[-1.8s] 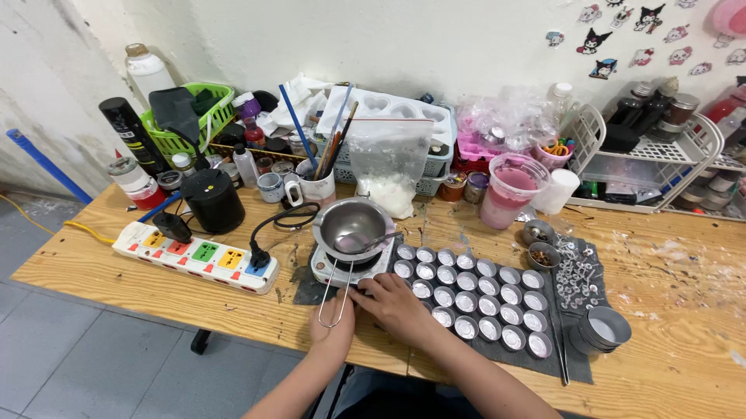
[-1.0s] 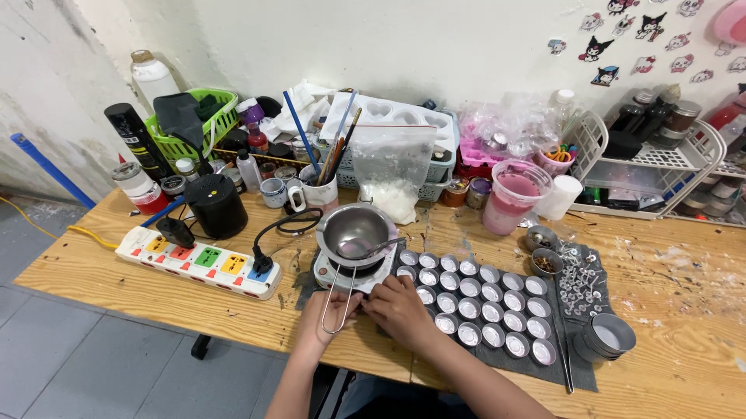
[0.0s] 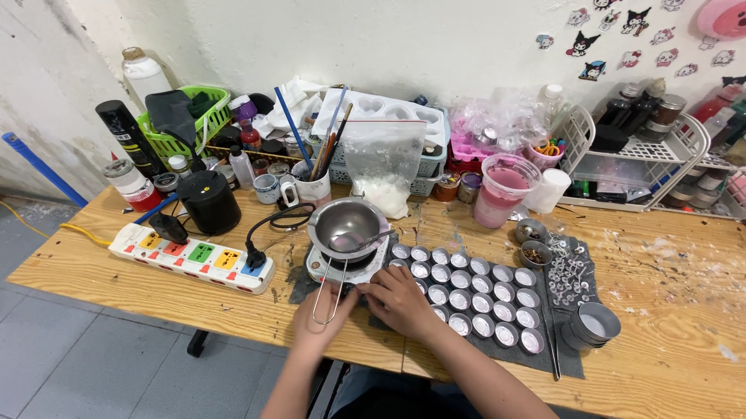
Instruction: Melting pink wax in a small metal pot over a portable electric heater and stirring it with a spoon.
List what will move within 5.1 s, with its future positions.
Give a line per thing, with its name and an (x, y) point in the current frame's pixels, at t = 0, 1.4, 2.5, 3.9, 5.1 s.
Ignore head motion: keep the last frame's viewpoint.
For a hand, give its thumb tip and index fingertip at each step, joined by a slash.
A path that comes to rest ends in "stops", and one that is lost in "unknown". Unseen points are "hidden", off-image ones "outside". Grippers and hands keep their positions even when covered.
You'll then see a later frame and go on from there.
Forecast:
metal spoon: (368, 241) (368, 239) (370, 222) (374, 225) (366, 237)
left hand: (358, 293)/(342, 298) (347, 269)/(350, 284) (375, 270)/(385, 287) (391, 262)/(403, 280) (394, 265)/(407, 286)
right hand: (369, 298)/(360, 287) (382, 225)/(376, 226) (380, 233)/(381, 224) (390, 245)/(384, 232) (375, 257)/(371, 245)

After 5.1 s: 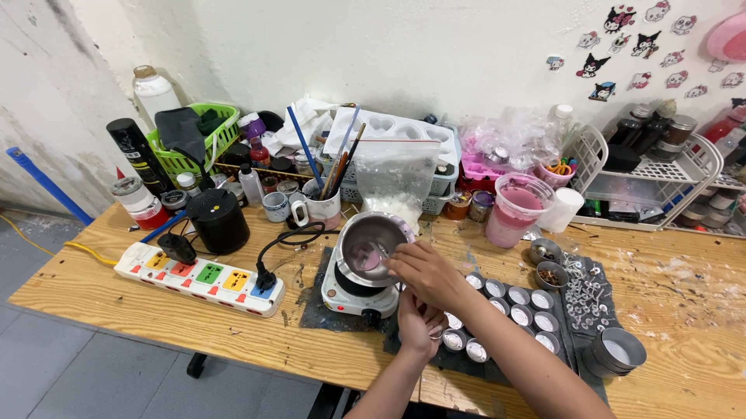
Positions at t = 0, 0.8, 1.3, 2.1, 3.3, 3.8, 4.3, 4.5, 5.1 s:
metal spoon: (384, 255) (387, 261) (388, 260) (393, 267) (405, 256) (400, 251) (400, 253) (403, 251) (421, 245)
left hand: (408, 282)/(422, 304) (407, 285)/(420, 304) (406, 283)/(427, 300) (408, 284)/(426, 301) (410, 286)/(420, 310) (408, 285)/(424, 307) (410, 285)/(423, 307) (408, 287)/(421, 302) (393, 299)/(418, 285)
right hand: (392, 275)/(387, 262) (412, 275)/(402, 263) (413, 283)/(406, 270) (416, 282)/(412, 272) (432, 291)/(420, 272) (421, 281)/(408, 262) (420, 282)/(408, 262) (425, 281)/(416, 263) (449, 265)/(440, 255)

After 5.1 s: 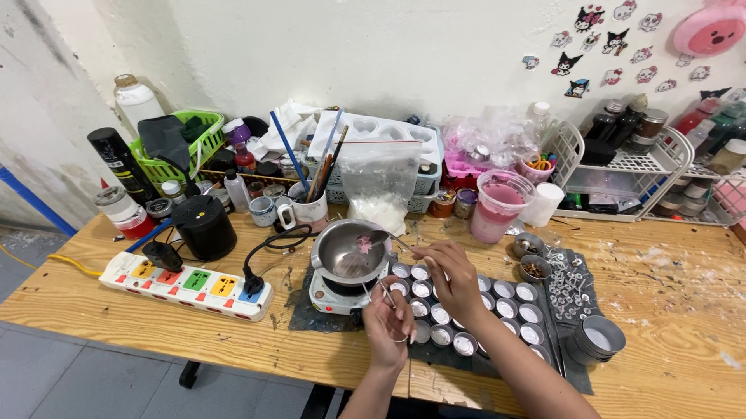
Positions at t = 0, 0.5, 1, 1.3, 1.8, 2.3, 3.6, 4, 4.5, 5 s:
metal spoon: (397, 241) (407, 242) (406, 242) (412, 239) (408, 242) (399, 242) (527, 187) (512, 181) (477, 179) (472, 192)
clear plastic cup of pink wax: (499, 206) (499, 206) (499, 206) (499, 206) (499, 206) (499, 206) (476, 196) (455, 205) (458, 211) (457, 213)
left hand: (373, 295)/(398, 281) (338, 321)/(377, 288) (382, 299)/(396, 279) (388, 296)/(397, 275) (348, 308)/(377, 295) (347, 310)/(382, 303) (473, 202)/(465, 190) (450, 215)/(443, 205) (473, 227)/(427, 194) (472, 231)/(437, 202)
right hand: (425, 259)/(416, 249) (436, 258)/(426, 249) (434, 259)/(423, 250) (437, 252)/(428, 243) (430, 253)/(420, 245) (427, 257)/(417, 249) (557, 205)/(546, 195) (541, 196)/(530, 187) (494, 188)/(492, 187) (483, 191)/(483, 191)

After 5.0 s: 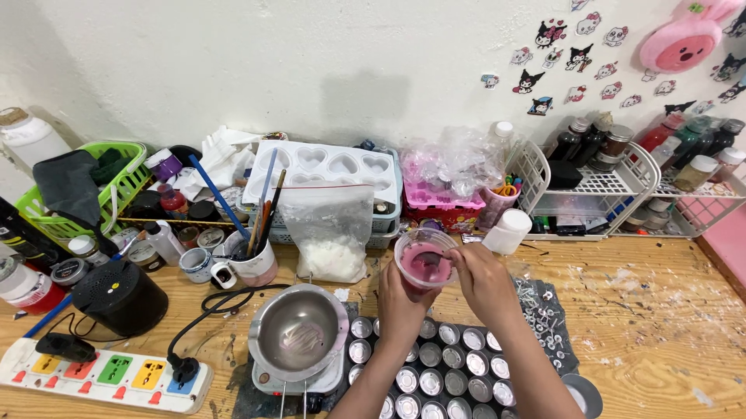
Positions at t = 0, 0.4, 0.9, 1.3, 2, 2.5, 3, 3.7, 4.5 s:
metal spoon: (439, 256) (441, 254) (444, 256) (425, 265) (435, 256) (437, 253) (442, 253) (479, 253) (297, 321)
clear plastic cup of pink wax: (424, 262) (421, 262) (421, 263) (419, 264) (420, 263) (420, 262) (420, 262) (440, 272) (237, 361)
left hand: (442, 292)/(400, 256) (438, 290)/(393, 257) (438, 290)/(394, 254) (438, 292)/(401, 251) (439, 295)/(399, 252) (437, 296)/(395, 250) (438, 293)/(398, 245) (464, 293)/(398, 240) (264, 369)/(221, 304)
right hand: (452, 256)/(452, 253) (451, 257)/(452, 253) (467, 246)/(460, 251) (432, 275)/(434, 270) (441, 257)/(445, 257) (449, 246)/(446, 250) (449, 246)/(450, 244) (512, 240)/(503, 235) (329, 318)/(319, 315)

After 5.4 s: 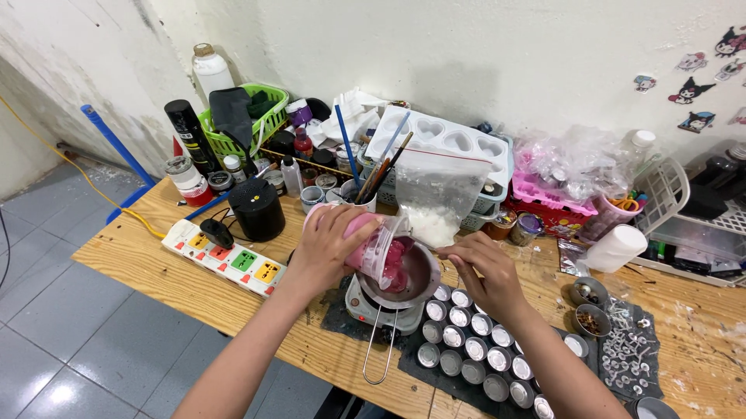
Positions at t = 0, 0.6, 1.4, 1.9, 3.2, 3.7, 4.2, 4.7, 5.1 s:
metal spoon: (424, 246) (412, 255) (429, 258) (413, 249) (423, 272) (434, 278) (431, 253) (415, 244) (431, 241)
clear plastic cup of pink wax: (375, 246) (389, 247) (384, 240) (389, 245) stops
left hand: (354, 267)/(379, 219) (364, 263)/(392, 218) (360, 261)/(385, 213) (363, 261)/(390, 216) (364, 260)/(398, 220) (365, 256)/(396, 221) (369, 273)/(383, 208) (368, 275)/(382, 210) (368, 268)/(390, 211)
right hand: (448, 257)/(442, 251) (426, 284)/(422, 266) (446, 286)/(443, 270) (422, 277)/(421, 263) (438, 308)/(432, 287) (451, 315)/(447, 296) (438, 284)/(440, 267) (430, 256)/(425, 250) (452, 259)/(445, 253)

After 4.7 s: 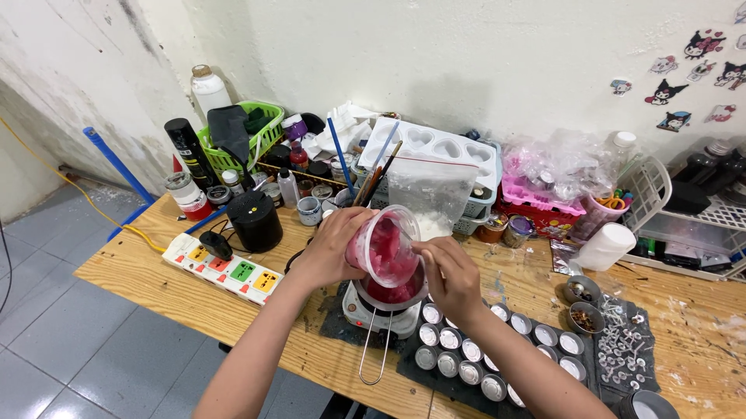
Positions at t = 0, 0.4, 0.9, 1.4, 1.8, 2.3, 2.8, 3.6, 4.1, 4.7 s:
metal spoon: (407, 241) (422, 238) (400, 256) (402, 272) (422, 252) (421, 256) (410, 264) (423, 258) (404, 242) (407, 243)
left hand: (364, 275)/(376, 212) (364, 268)/(383, 212) (361, 265)/(385, 215) (361, 263)/(386, 215) (360, 259)/(393, 217) (369, 260)/(397, 221) (360, 254)/(395, 222) (367, 245)/(395, 230) (366, 261)/(375, 211) (366, 263)/(366, 203)
right hand: (421, 252)/(417, 247) (442, 254)/(436, 249) (420, 285)/(414, 267) (428, 299)/(413, 287) (435, 279)/(427, 262) (439, 262)/(430, 259) (430, 290)/(421, 277) (443, 289)/(436, 273) (413, 273)/(410, 254) (417, 266)/(415, 252)

